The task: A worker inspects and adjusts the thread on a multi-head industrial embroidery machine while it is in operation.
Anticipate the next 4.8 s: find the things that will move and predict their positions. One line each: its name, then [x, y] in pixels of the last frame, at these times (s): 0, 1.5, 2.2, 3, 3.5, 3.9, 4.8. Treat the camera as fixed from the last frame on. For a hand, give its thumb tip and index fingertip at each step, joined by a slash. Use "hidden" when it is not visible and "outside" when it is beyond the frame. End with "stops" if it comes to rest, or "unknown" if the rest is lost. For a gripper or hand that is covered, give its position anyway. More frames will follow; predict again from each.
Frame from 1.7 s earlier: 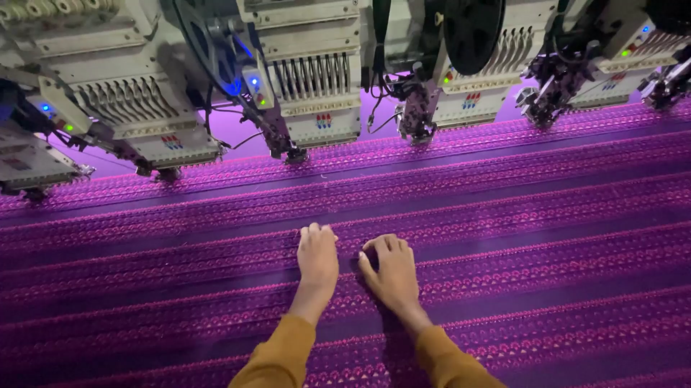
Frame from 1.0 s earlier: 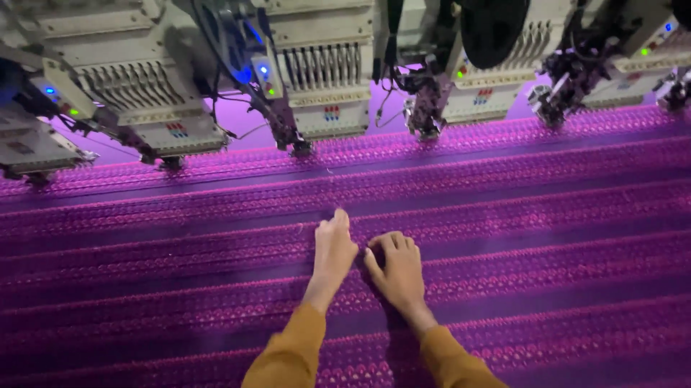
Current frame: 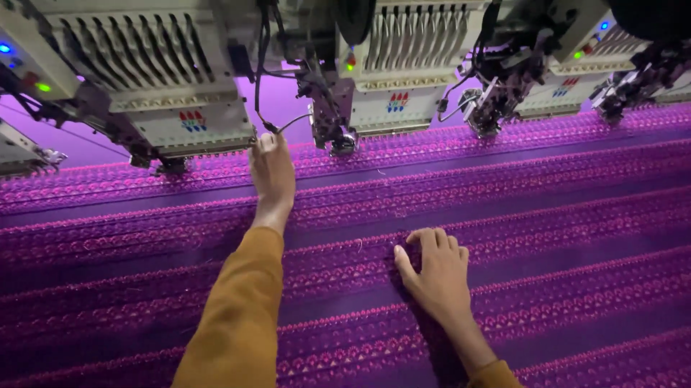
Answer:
left hand: [278, 151]/[278, 138] [345, 183]/[339, 183] [349, 184]/[343, 182] [374, 192]/[382, 195] [405, 187]/[414, 205] [379, 185]/[387, 198] [386, 207]/[385, 212]
right hand: [399, 251]/[411, 246] [385, 140]/[387, 141] [375, 137]/[378, 140] [384, 272]/[381, 266] [395, 124]/[390, 135] [382, 125]/[379, 128] [400, 260]/[392, 229]

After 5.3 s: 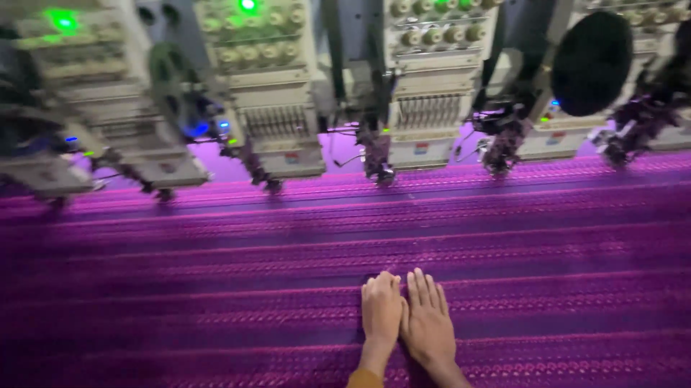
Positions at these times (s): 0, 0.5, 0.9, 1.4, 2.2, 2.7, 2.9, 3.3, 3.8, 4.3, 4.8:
short loose white thread: [417, 257] [417, 257] [417, 257] [373, 260] hidden hidden hidden hidden hidden hidden hidden
left hand: [395, 280]/[394, 286] [373, 320]/[370, 327] [364, 302]/[368, 307] [375, 270]/[377, 272] [435, 274]/[437, 266] [429, 272]/[434, 274] [439, 270]/[436, 269] [425, 271]/[436, 266] [391, 284]/[395, 281] [410, 263]/[416, 265] [418, 267]/[420, 265]
right hand: [403, 302]/[411, 275] [384, 333]/[399, 301] [379, 333]/[393, 301] [373, 331]/[388, 299] [455, 307]/[475, 281] [457, 303]/[469, 277] stops

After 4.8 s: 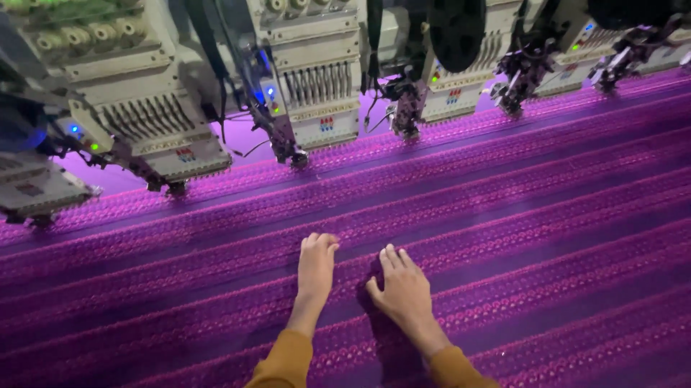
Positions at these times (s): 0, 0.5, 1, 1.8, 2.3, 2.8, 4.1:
left hand: [334, 245]/[337, 243] [326, 242]/[335, 240] [337, 303]/[340, 306] [363, 286]/[362, 286] [356, 287]/[359, 281] [362, 283]/[357, 291] [285, 331]/[289, 333]
right hand: [371, 279]/[384, 250] [370, 278]/[384, 251] [381, 280]/[385, 255] [394, 288]/[387, 256] [396, 296]/[388, 259] [391, 298]/[387, 262] [370, 313]/[378, 277]

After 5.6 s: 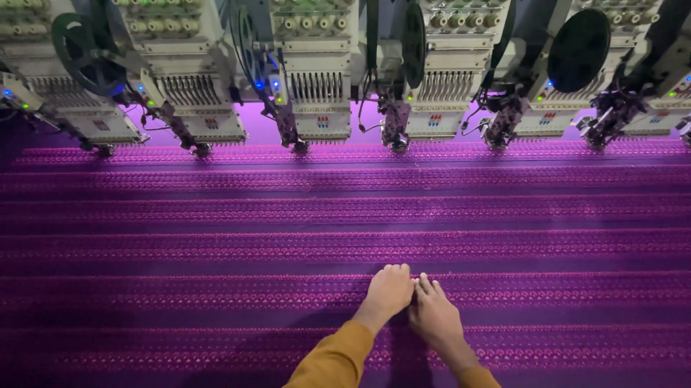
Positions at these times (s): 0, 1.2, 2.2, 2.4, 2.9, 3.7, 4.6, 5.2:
left hand: [414, 280]/[405, 277] [381, 291]/[384, 292] [367, 284]/[365, 294] [363, 287]/[363, 298] [415, 291]/[421, 298] [443, 288]/[444, 271] [442, 272]/[446, 273] [447, 268]/[450, 272]
right hand: [412, 301]/[416, 279] [417, 310]/[416, 280] [426, 316]/[416, 299] [421, 330]/[415, 312] [425, 356]/[414, 333] [458, 340]/[440, 321] [507, 224]/[514, 220] [502, 210]/[504, 219]

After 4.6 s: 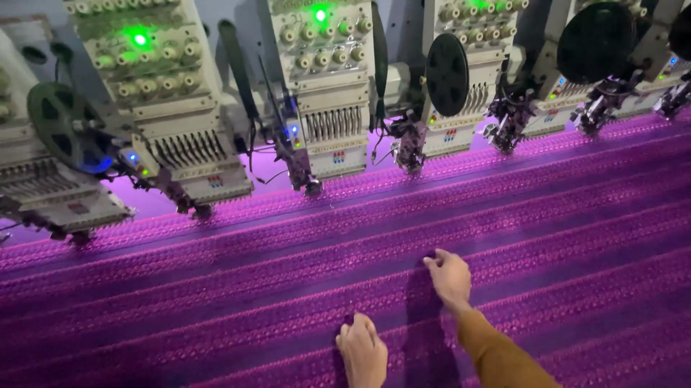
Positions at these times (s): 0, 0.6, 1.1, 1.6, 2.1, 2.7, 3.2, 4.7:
left hand: [368, 332]/[372, 332] [373, 326]/[377, 329] [374, 321]/[378, 329] [372, 322]/[376, 325] [232, 307]/[235, 308] [255, 274]/[255, 275] [251, 271]/[250, 272] [258, 264]/[258, 269]
right hand: [428, 259]/[436, 251] [425, 239]/[428, 250] [424, 238]/[424, 245] [397, 274]/[396, 279] [272, 309]/[272, 310] [253, 285]/[253, 283] [252, 281]/[253, 279] [258, 280]/[258, 278]

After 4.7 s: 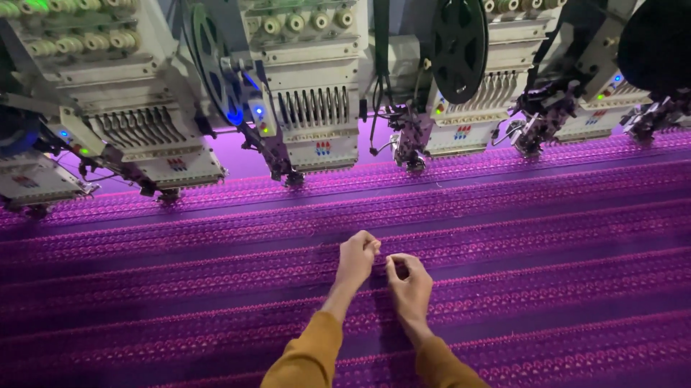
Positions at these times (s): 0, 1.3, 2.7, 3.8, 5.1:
left hand: [376, 242]/[377, 248] [321, 267]/[326, 274] [356, 243]/[357, 245] [334, 256]/[333, 257] [314, 269]/[315, 272]
right hand: [390, 261]/[389, 258] [400, 258]/[395, 270] [391, 255]/[389, 261] [388, 256]/[384, 262] [370, 270]/[371, 272]

